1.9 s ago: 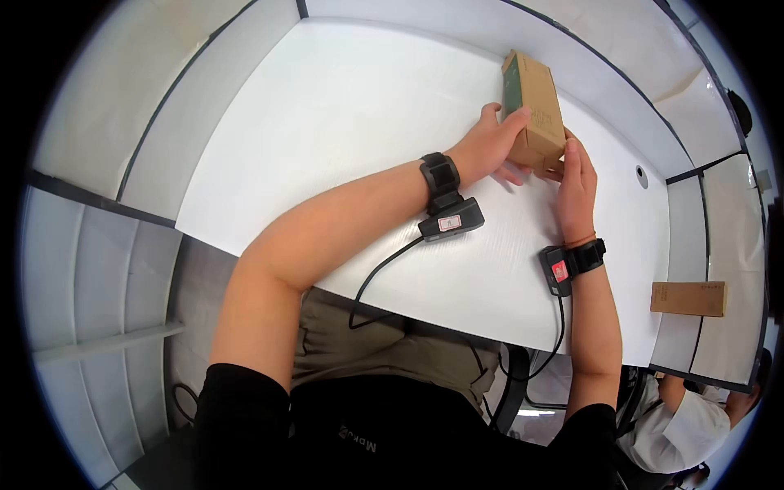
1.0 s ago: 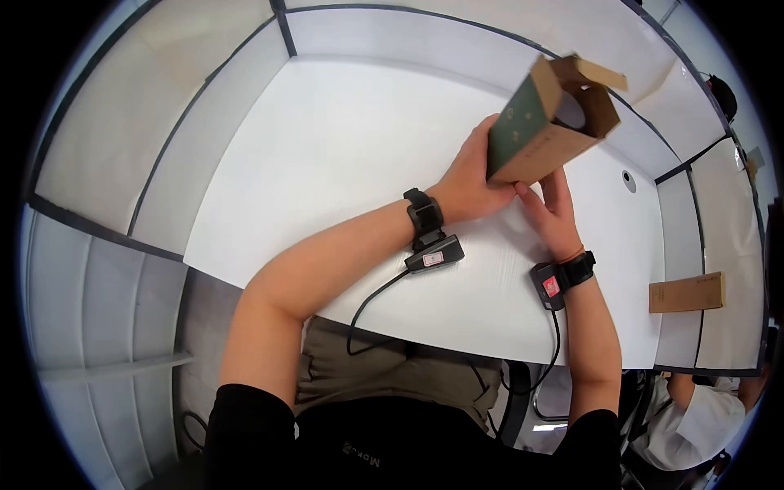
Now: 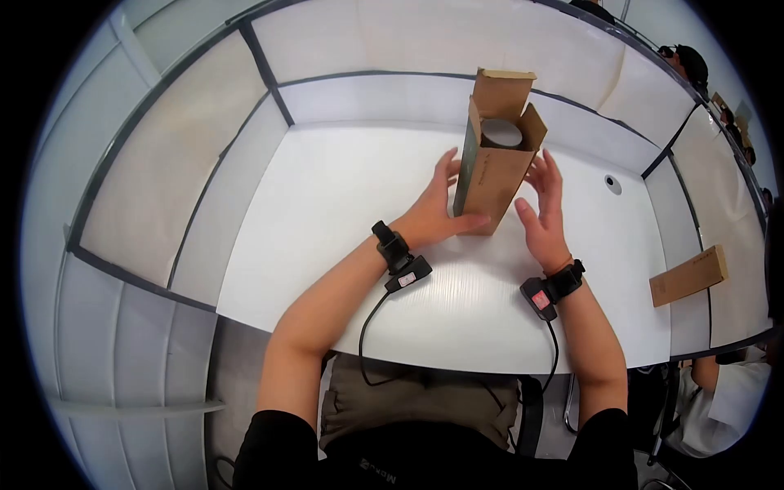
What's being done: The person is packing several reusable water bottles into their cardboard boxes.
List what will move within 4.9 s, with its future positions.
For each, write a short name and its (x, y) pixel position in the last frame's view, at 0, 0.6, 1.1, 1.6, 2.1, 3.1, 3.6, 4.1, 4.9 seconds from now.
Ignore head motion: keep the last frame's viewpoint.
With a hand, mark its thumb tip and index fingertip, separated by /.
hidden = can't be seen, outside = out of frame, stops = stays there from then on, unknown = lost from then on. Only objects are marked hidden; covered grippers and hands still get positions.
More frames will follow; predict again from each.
brown and green cardboard box: (499, 163) (490, 169) (479, 169) (483, 166) (482, 168) (487, 164) (612, 250) (679, 328) (682, 320)
left hand: (483, 218)/(459, 152) (503, 163)/(499, 123) (496, 162)/(476, 106) (509, 171)/(486, 124) (503, 172)/(491, 140) (471, 199)/(436, 130) (439, 193)/(442, 191) stops
right hand: (512, 199)/(545, 149) (528, 121)/(518, 128) (517, 136)/(503, 116) (512, 147)/(491, 126) (503, 166)/(484, 129) (471, 226)/(480, 182) (578, 286)/(593, 262) (656, 342)/(665, 331) (690, 363)/(682, 359)

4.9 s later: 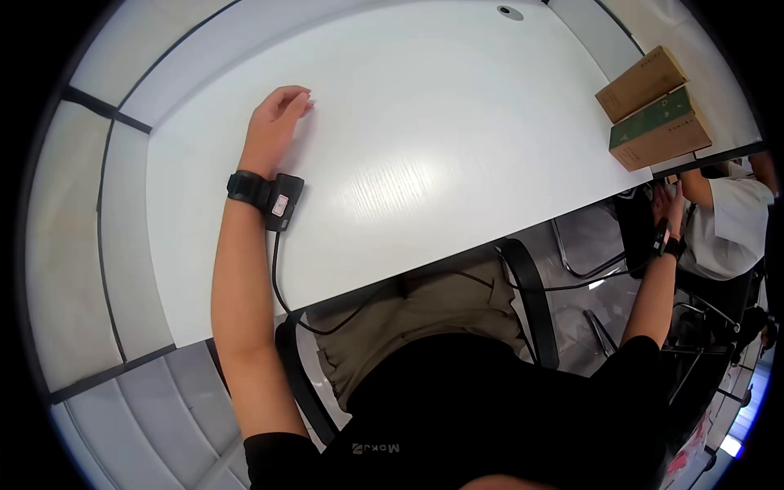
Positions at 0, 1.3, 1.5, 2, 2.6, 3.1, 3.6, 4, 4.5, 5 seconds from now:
brown and green cardboard box: hidden (670, 194) (669, 197) (698, 262) (420, 89) (247, 115) (239, 109) (267, 72) (258, 88) (254, 81)
pale green water bottle with grey cap: hidden (681, 189) (679, 192) (702, 278) (474, 75) (265, 84) (291, 88) (348, 61) (348, 61) (430, 36)
left hand: (304, 95)/(307, 93) (302, 96)/(308, 94) (306, 95)/(311, 91) (305, 100)/(308, 96) (316, 102)/(324, 88) (218, 87)/(259, 62) (211, 96)/(255, 70) (273, 88)/(302, 77) (245, 102)/(269, 84) (250, 84)/(264, 73)
right hand: (677, 182)/(665, 178) (694, 191)/(683, 185) (689, 203)/(685, 195) (686, 299)/(689, 289) (558, 92)/(534, 66) (319, 85)/(307, 86) (333, 122)/(312, 125) (326, 119)/(308, 121) (357, 70)/(359, 58) (421, 50)/(436, 21)

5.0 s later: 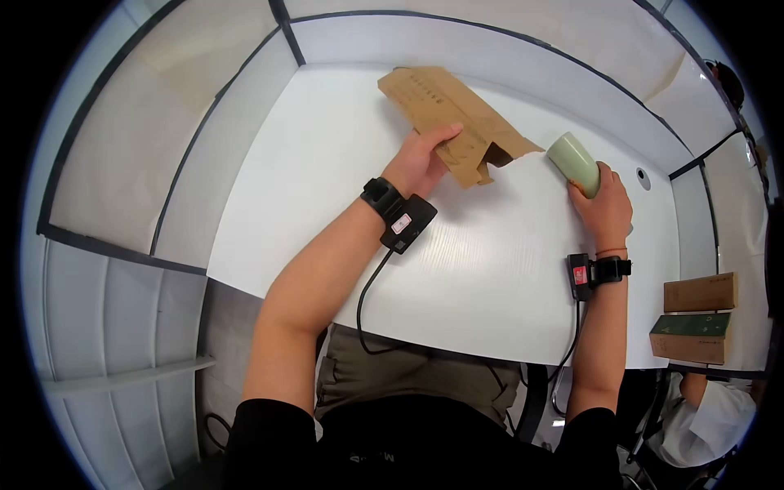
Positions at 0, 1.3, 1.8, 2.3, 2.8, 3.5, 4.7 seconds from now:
brown and green cardboard box: (453, 119) (429, 90) (443, 111) (419, 111) (464, 127) (491, 151) (506, 127)
pale green water bottle with grey cap: (588, 178) (571, 174) (587, 175) (589, 179) stops
left hand: (453, 122)/(462, 117) (447, 114)/(450, 105) (426, 135)/(440, 122) (385, 92)/(442, 117) (452, 105)/(473, 120) (476, 122)/(480, 138) (490, 147)/(501, 154)
right hand: (575, 183)/(598, 166) (576, 188)/(565, 155) (588, 190)/(588, 155) (567, 181)/(572, 150) (486, 208)/(499, 152) (491, 228)/(491, 224) (501, 193)/(506, 189)

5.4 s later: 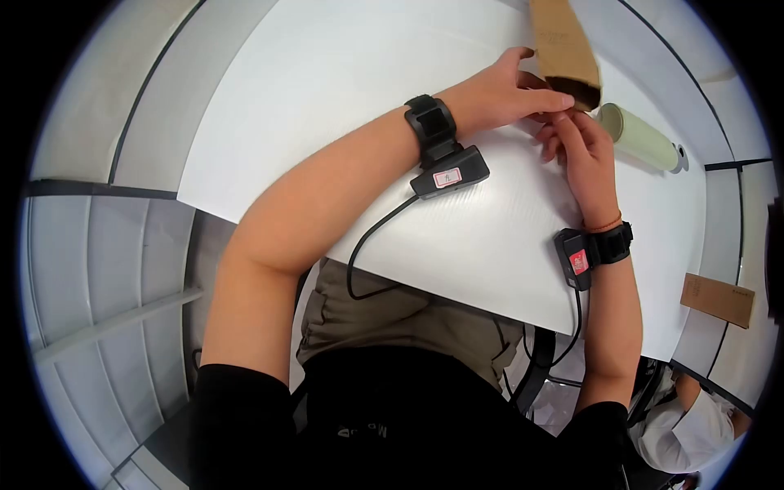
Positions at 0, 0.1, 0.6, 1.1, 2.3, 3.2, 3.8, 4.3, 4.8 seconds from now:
left hand: (569, 98)/(539, 63) (561, 101)/(526, 59) (541, 92)/(542, 70) (562, 108)/(551, 111) (559, 119)/(542, 129) (572, 122)/(534, 139) (566, 115)/(543, 129) (563, 119)/(534, 139) (578, 96)/(549, 123)
right hand: (555, 114)/(541, 122) (555, 112)/(542, 124) (573, 105)/(549, 118) (581, 106)/(564, 119) (585, 108)/(575, 131) (604, 101)/(592, 142) (579, 113)/(579, 142) (573, 118)/(569, 134) (578, 114)/(579, 156)

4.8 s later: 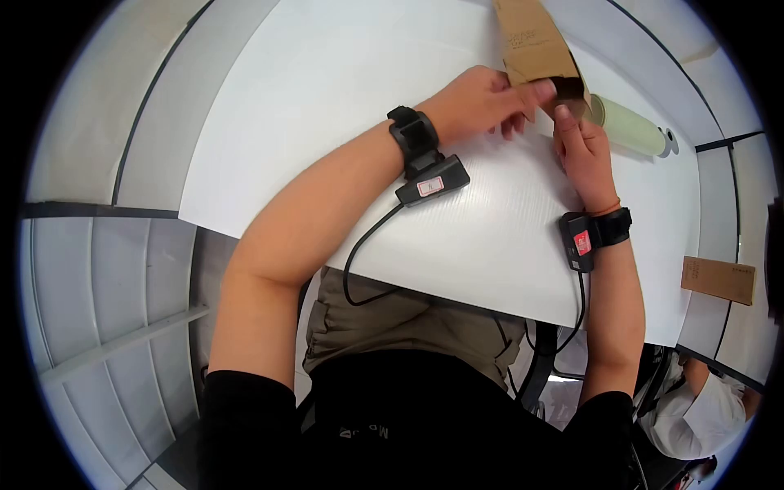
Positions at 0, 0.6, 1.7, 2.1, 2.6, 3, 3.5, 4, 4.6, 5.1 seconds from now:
brown and green cardboard box: (539, 49) (527, 64) (443, 17) (429, 14) (436, 12) (438, 12) (428, 10) (448, 15) (497, 34) (519, 36)
pale green water bottle with grey cap: (630, 127) (630, 127) (614, 112) (620, 99) (615, 90) (576, 92) (553, 82) (554, 95) hidden hidden
left hand: (551, 89)/(529, 120) (508, 41)/(522, 64) outside/(469, 5) outside/(457, 5) outside outside/(461, 7) (489, 26)/(484, 19) (510, 41)/(508, 34) (528, 74)/(527, 77) (525, 75)/(506, 53)
right hand: (556, 107)/(562, 149) (537, 131)/(527, 130) (605, 109)/(630, 94) (614, 107)/(632, 113) (663, 135)/(637, 103) (637, 117)/(609, 93) (613, 101)/(574, 95) (582, 137)/(556, 100) (538, 153)/(567, 77) (530, 144)/(553, 78)

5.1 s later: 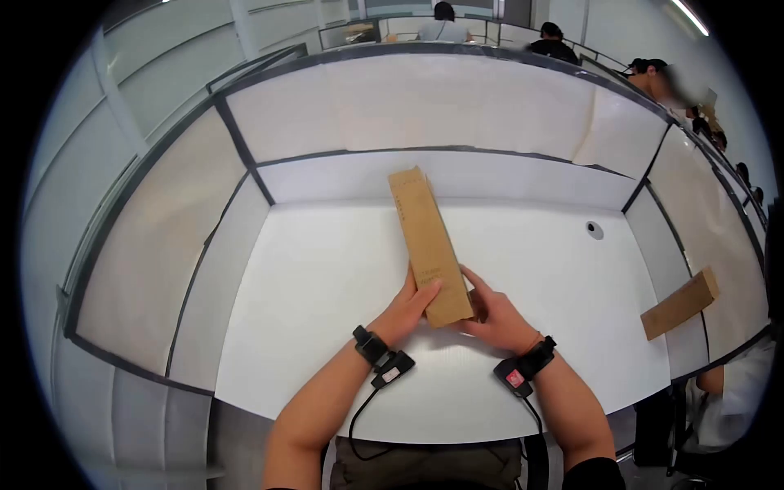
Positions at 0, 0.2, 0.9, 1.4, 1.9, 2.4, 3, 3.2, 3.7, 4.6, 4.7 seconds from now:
brown and green cardboard box: (430, 245) (444, 248) (450, 250) (450, 256) stops
left hand: (437, 280)/(427, 256) (442, 285)/(418, 248) (450, 316)/(442, 254) (444, 302)/(440, 255) (424, 321)/(445, 256) (449, 309)/(441, 256) (441, 312)/(440, 258) (451, 311)/(442, 259) (439, 285)/(441, 259) (437, 313)/(442, 256) (441, 311)/(442, 257)
right hand: (454, 326)/(462, 265) (455, 318)/(466, 262) (473, 311)/(473, 257) (473, 298)/(475, 256) (469, 297)/(479, 252) (478, 320)/(477, 254) (476, 316)/(477, 253) stops

